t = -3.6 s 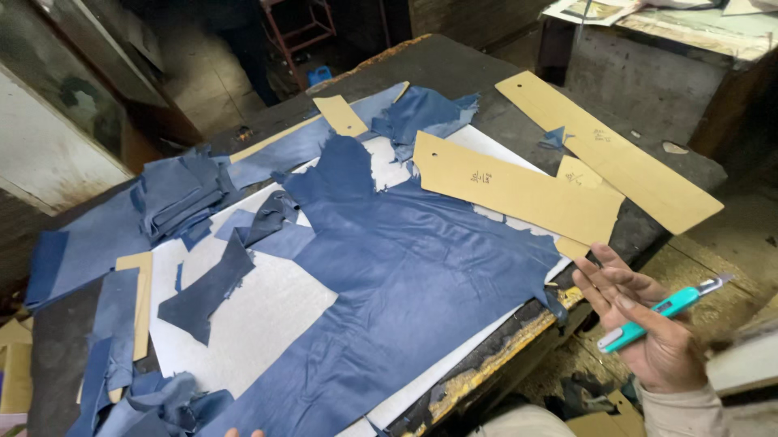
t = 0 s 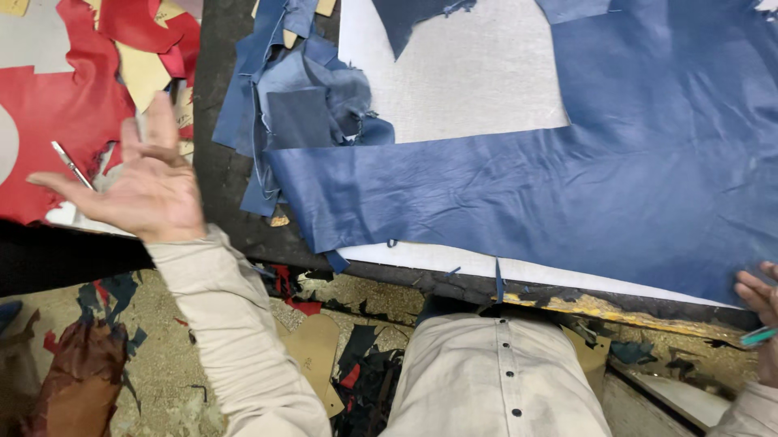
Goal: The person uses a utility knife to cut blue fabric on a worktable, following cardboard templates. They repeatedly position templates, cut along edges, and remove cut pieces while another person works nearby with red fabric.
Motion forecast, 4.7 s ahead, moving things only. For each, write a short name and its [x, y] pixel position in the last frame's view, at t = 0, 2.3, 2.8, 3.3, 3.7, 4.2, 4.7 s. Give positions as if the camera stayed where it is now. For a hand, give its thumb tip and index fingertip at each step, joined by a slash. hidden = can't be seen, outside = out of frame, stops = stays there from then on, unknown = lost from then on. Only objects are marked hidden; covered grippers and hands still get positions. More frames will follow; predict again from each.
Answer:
teal utility knife: hidden hidden [763, 273] [686, 301] outside [755, 307] [655, 312]
large blue leather sheet: [632, 170] outside outside outside outside [752, 217] [752, 217]
left hand: [15, 180]/[127, 113] [510, 216]/[520, 197] [439, 206]/[419, 185] [406, 245]/[386, 224] [741, 288]/[707, 186] [490, 195]/[431, 146] [305, 321]/[352, 228]

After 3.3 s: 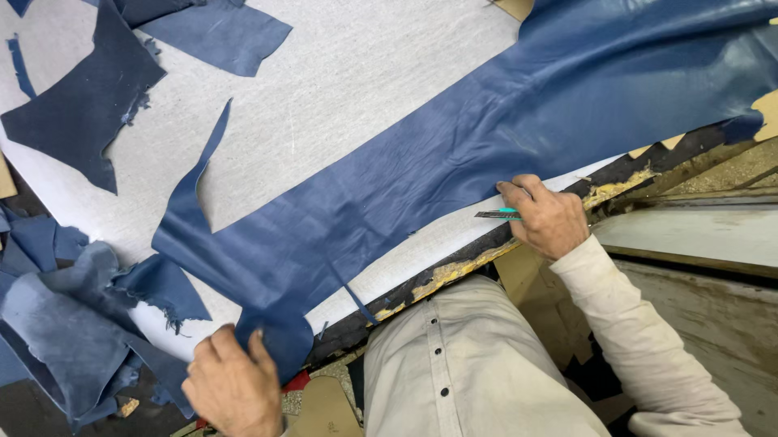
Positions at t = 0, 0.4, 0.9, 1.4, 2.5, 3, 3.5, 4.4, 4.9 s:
teal utility knife: [502, 215] [595, 202] [541, 192] [468, 257] outside outside [254, 232] outside hidden
large blue leather sheet: [511, 121] [550, 89] [475, 140] stops
left hand: [265, 328]/[233, 325] [529, 178]/[457, 115] [301, 237]/[213, 236] outside/[162, 387] outside outside outside [363, 208]/[306, 191] [377, 198]/[306, 188]
right hand: [516, 211]/[501, 183] [576, 182]/[574, 166] [521, 177]/[496, 180] [444, 238]/[409, 245] outside outside [183, 405]/[164, 389] outside unknown

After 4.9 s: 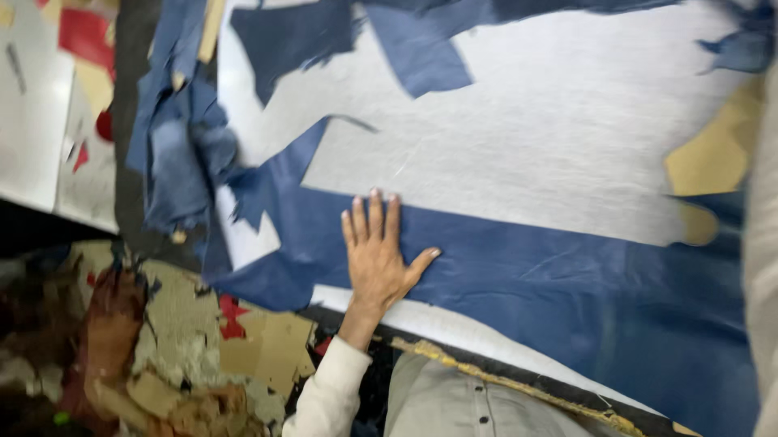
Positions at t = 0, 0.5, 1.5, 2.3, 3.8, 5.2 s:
teal utility knife: hidden hidden [429, 298] [407, 315] [390, 302] [350, 273]
small cardboard template with hole: [674, 80] [615, 208] [359, 221] [341, 225] [335, 221] [358, 228]
left hand: [436, 250]/[391, 200] [313, 218]/[264, 174] [308, 251]/[300, 235] [260, 223]/[242, 202] [280, 242]/[273, 229] [311, 216]/[351, 212]

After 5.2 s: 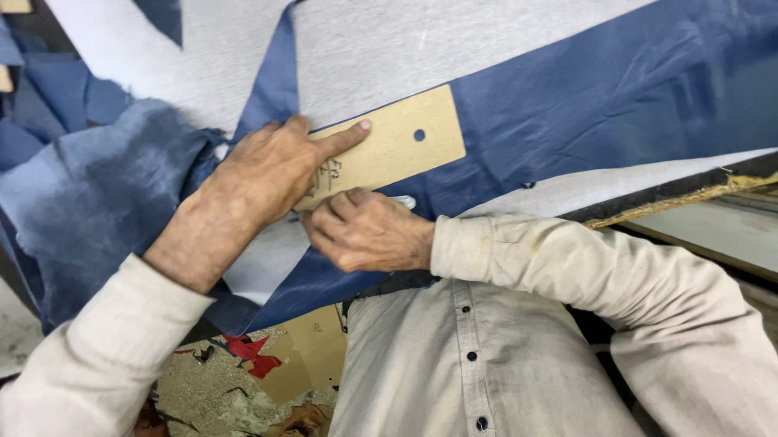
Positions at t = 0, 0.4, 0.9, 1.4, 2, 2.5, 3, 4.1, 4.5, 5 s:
teal utility knife: [401, 203] [514, 141] [451, 85] [539, 155] [251, 146] [428, 78] [341, 232] [302, 197] [344, 264] [414, 159]
small cardboard template with hole: [383, 146] [372, 152] [364, 148] [377, 139] [408, 122] [368, 144] [387, 142] [410, 150] [404, 147] [363, 149]
pointed blue leather offcut: hidden hidden hidden hidden hidden [240, 67] [240, 67] [240, 67] [240, 67] [282, 69]
left hand: [314, 166]/[361, 132] [300, 172]/[358, 136] [334, 173]/[384, 124] [369, 173]/[392, 111] [437, 255]/[394, 166] [433, 258]/[389, 161] [332, 134]/[359, 116] [327, 176]/[393, 128] [327, 163]/[390, 125] [297, 117]/[273, 66]
right hand: [332, 235]/[318, 215] [534, 154]/[520, 133] [469, 114]/[470, 84] [525, 171]/[533, 148] [290, 146]/[259, 132] [450, 90]/[437, 78] [337, 233]/[335, 207] [325, 216]/[303, 190] [354, 278]/[352, 259] [394, 178]/[408, 115]

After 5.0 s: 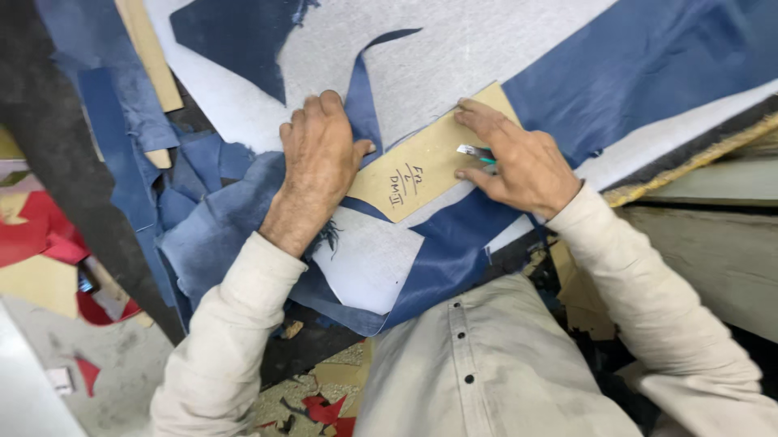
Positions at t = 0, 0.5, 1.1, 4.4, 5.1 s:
teal utility knife: [479, 154] [461, 140] [469, 116] outside [747, 45]
large blue leather sheet: [644, 67] [644, 67] [644, 67] outside [511, 41]
small cardboard template with hole: [432, 158] [422, 161] [449, 119] outside outside
cut blue leather panel: hidden hidden [440, 91] outside outside
pointed blue leather offcut: [362, 103] [251, 50] stops
left hand: [368, 148]/[344, 111] [363, 157]/[327, 118] [354, 174]/[368, 136] [276, 200]/[274, 170] [430, 240]/[381, 188]
right hand: [464, 176]/[467, 117] [461, 175]/[450, 104] [452, 111]/[446, 96] outside [725, 41]/[732, 25]

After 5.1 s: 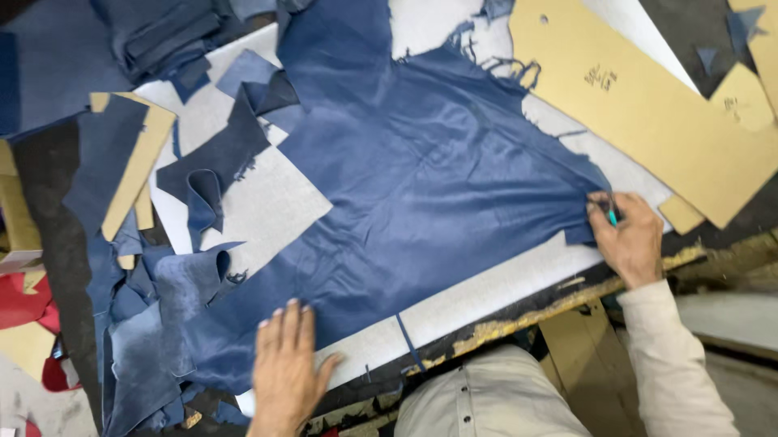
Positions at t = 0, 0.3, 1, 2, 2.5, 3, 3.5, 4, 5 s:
teal utility knife: [611, 212] [614, 219] [605, 219] [725, 117] outside outside [545, 420] [600, 208] [518, 185]
large blue leather sheet: [419, 194] [405, 170] [416, 182] [416, 182] [416, 182] [416, 182] [416, 182] [418, 178] [381, 273]
large cardboard template with hole: [638, 107] [638, 107] [638, 107] [670, 97] outside outside hidden hidden hidden
left hand: [341, 355]/[303, 303] [488, 227]/[428, 177] [432, 159]/[377, 120] [419, 270]/[377, 225] [451, 342]/[416, 302] [439, 368]/[437, 355] outside [445, 425]/[432, 429] outside/[339, 427]
right hand: [594, 208]/[598, 195] [594, 208]/[596, 199] [585, 212]/[593, 197] [681, 150]/[721, 133] outside outside [518, 400]/[524, 387] [573, 218]/[615, 191] [486, 199]/[529, 164]

